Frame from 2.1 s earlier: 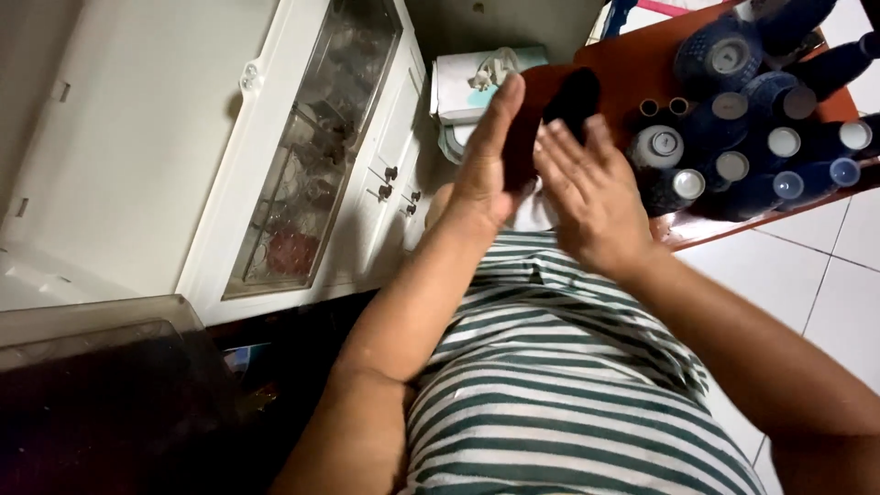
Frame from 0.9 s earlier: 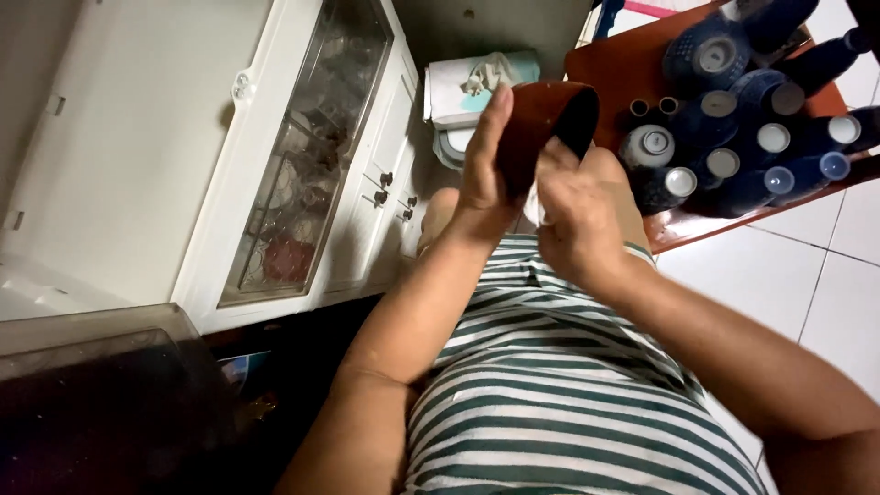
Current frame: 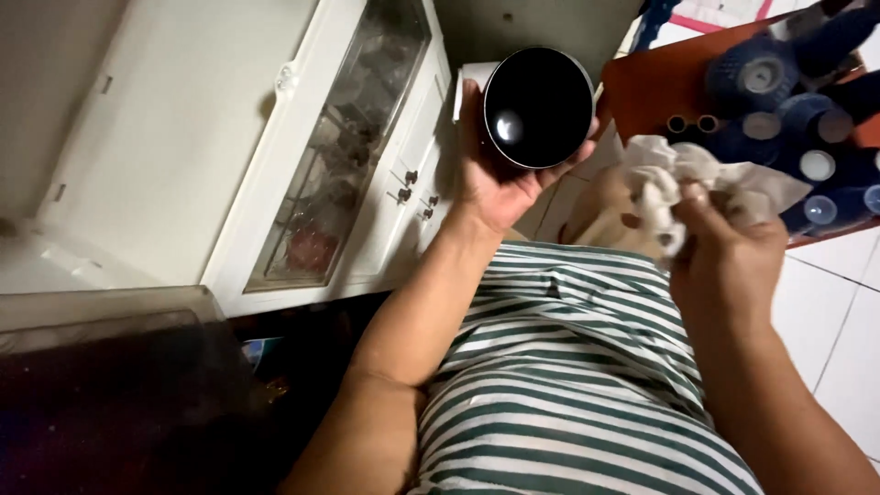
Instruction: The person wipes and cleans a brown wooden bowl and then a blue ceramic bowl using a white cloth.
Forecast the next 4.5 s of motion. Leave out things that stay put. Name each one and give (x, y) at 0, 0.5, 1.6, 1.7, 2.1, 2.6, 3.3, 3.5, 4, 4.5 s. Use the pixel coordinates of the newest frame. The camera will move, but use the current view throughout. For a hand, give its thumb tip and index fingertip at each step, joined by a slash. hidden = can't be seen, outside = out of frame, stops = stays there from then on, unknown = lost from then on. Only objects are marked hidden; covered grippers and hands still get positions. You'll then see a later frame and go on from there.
brown wooden bowl: (538, 110) (549, 116) (604, 167) (601, 152) (590, 193) (640, 183) (612, 192) (605, 196) (600, 189) (585, 147)
white cloth: (701, 183) (685, 182) (639, 157) (676, 122) (633, 203) (719, 153) (679, 175) (676, 173) (691, 170) (738, 158)
left hand: (463, 84)/(553, 77) (475, 92)/(559, 81) (575, 121)/(617, 117) (588, 138)/(594, 117) (591, 133)/(621, 136) (639, 214)/(613, 126) (588, 158)/(613, 137) (599, 167)/(607, 138) (581, 154)/(601, 128) (517, 103)/(570, 99)
right hand: (689, 186)/(691, 172) (674, 186)/(662, 177) (628, 147)/(630, 101) (640, 122)/(644, 100) (623, 141)/(636, 108) (658, 166)/(672, 145) (642, 167)/(654, 134) (650, 169)/(654, 152) (653, 171)/(650, 173) (717, 166)/(725, 139)

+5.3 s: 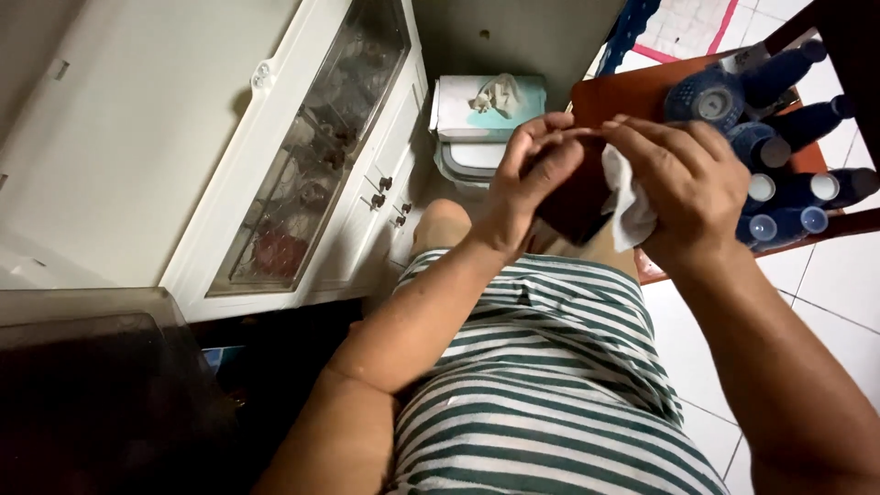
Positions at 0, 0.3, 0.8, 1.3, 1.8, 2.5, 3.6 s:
brown wooden bowl: (573, 190) (557, 199) (613, 200) (566, 217) (604, 210) (575, 200) (621, 230)
white cloth: (627, 199) (590, 215) (676, 177) (603, 255) (678, 198) (633, 248) (611, 308)
left hand: (563, 152)/(575, 124) (556, 129)/(590, 134) (623, 233)/(592, 141) (563, 156)/(588, 148) (613, 224)/(594, 156) (572, 164)/(578, 132) (629, 293)/(619, 188)
right hand: (609, 155)/(612, 118) (580, 182)/(571, 138) (623, 171)/(630, 148) (578, 219)/(590, 168) (628, 165)/(634, 144) (601, 251)/(622, 180) (591, 232)/(582, 186)

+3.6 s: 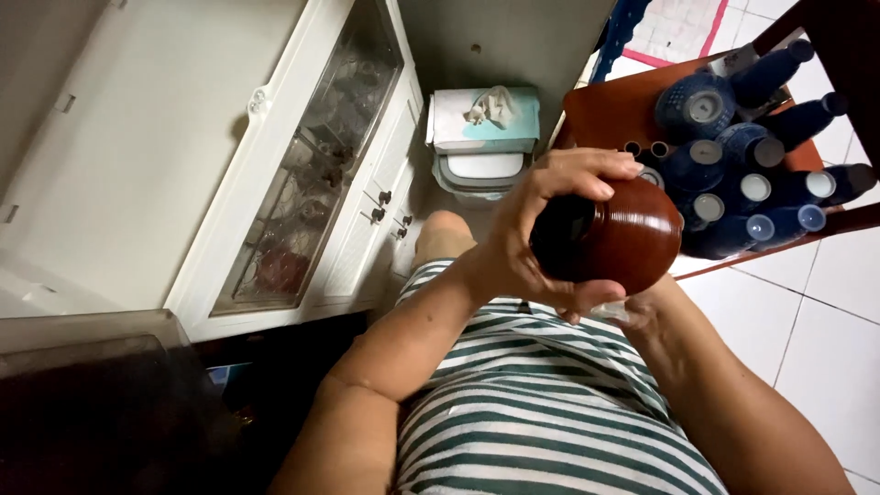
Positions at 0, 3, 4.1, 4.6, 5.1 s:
brown wooden bowl: (609, 234) hidden outside stops
white cloth: (609, 311) outside (622, 171) (616, 183) (596, 181)
right hand: (585, 236)/(576, 192) (414, 9)/(406, 1) (698, 140)/(672, 135) (666, 153)/(650, 158) (594, 201)/(622, 158)

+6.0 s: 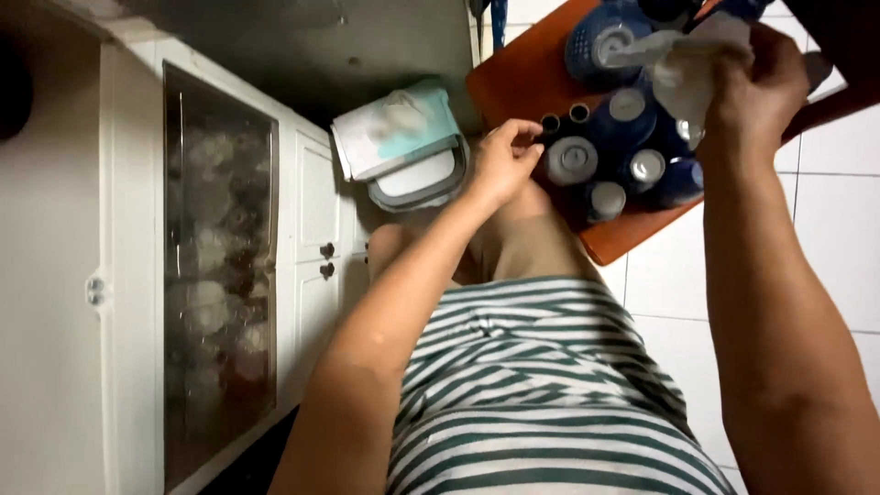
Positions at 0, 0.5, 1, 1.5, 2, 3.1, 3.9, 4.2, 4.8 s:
white cloth: (687, 66) (650, 60) (622, 54) (609, 75) (643, 48) (436, 199) (524, 173) (551, 165) (501, 255)
blue patterned ceramic bowl: (605, 45) (604, 55) (591, 69) (576, 75) (604, 57) (446, 246) (467, 247) (478, 220) (471, 240)
left hand: (540, 146)/(536, 127) (580, 93)/(565, 58) (568, 98)/(558, 61) (566, 96)/(547, 70) (588, 67)/(568, 51) (487, 219)/(488, 203) (482, 255)/(486, 220) (484, 250)/(487, 225) (481, 240)/(488, 221)
right hand: (721, 59)/(742, 25) (666, 29)/(663, 27) (625, 34)/(632, 34) (616, 48)/(616, 53) (651, 4)/(650, 9) (445, 171)/(437, 95) (476, 117)/(456, 64) (548, 89)/(490, 105) (458, 161)/(453, 126)

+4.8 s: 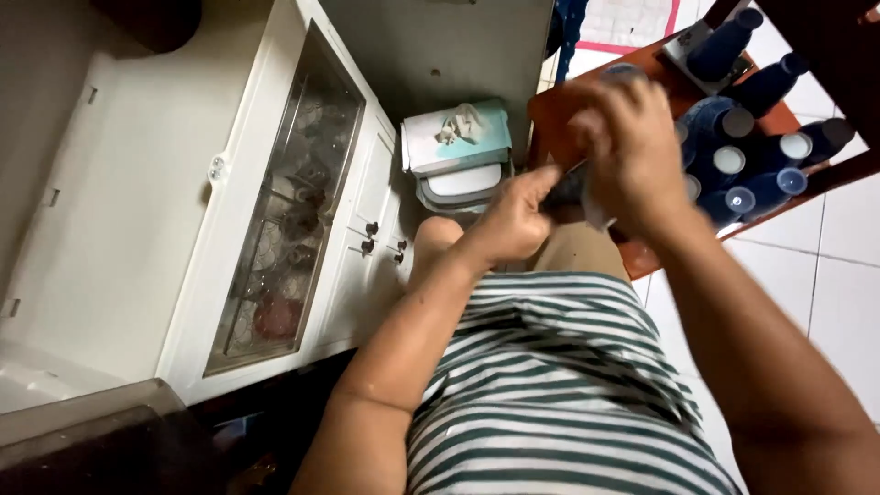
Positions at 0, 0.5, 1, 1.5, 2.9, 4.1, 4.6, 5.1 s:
white cloth: (594, 206) (636, 125) (558, 189) (588, 135) (608, 159) (575, 139) (584, 147) (580, 134)
blue patterned ceramic bowl: (568, 190) (579, 155) (554, 131) (578, 180) (519, 149) (539, 145) stops
left hand: (559, 211)/(570, 193) (554, 179)/(556, 155) (539, 156)/(543, 140) (582, 185)/(586, 173) (494, 140)/(501, 127) (526, 145)/(538, 145) (526, 136)/(535, 140) (511, 138)/(524, 138)
right hand: (582, 109)/(580, 82) (675, 110)/(655, 68) (564, 171)/(607, 119) (608, 99)/(599, 61) (622, 157)/(625, 145) (575, 165)/(581, 153) (590, 157)/(587, 138) (599, 150)/(591, 145)

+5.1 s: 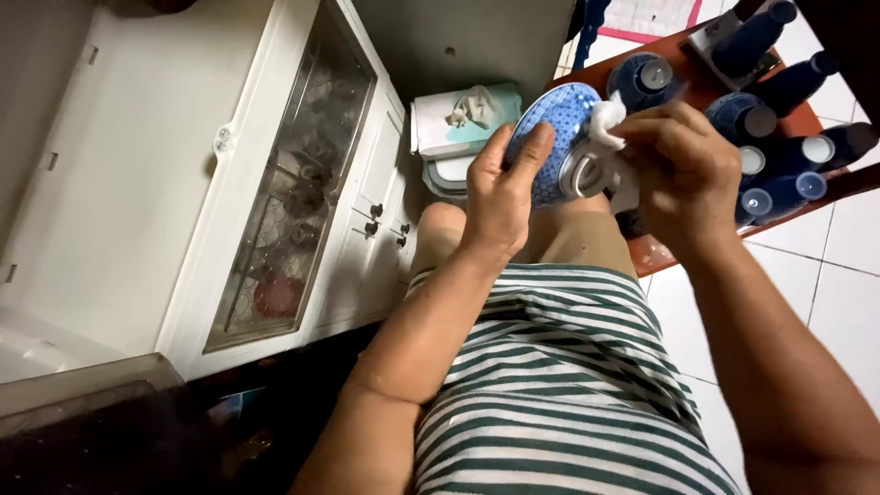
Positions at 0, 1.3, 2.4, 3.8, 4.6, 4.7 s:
white cloth: (606, 131) (617, 105) (641, 120) (603, 129) (592, 144) (598, 145)
blue patterned ceramic bowl: (560, 143) (557, 116) (560, 160) (557, 149) (550, 160) (551, 151)
left hand: (537, 130)/(549, 131) (555, 147)/(557, 147) (546, 132)/(553, 153) (547, 133)/(559, 144) (548, 125)/(550, 151) (547, 123)/(546, 147)
right hand: (625, 148)/(618, 142) (638, 102)/(639, 86) (660, 143)/(659, 130) (599, 165)/(615, 159) (610, 190)/(588, 175) (607, 191)/(588, 174)

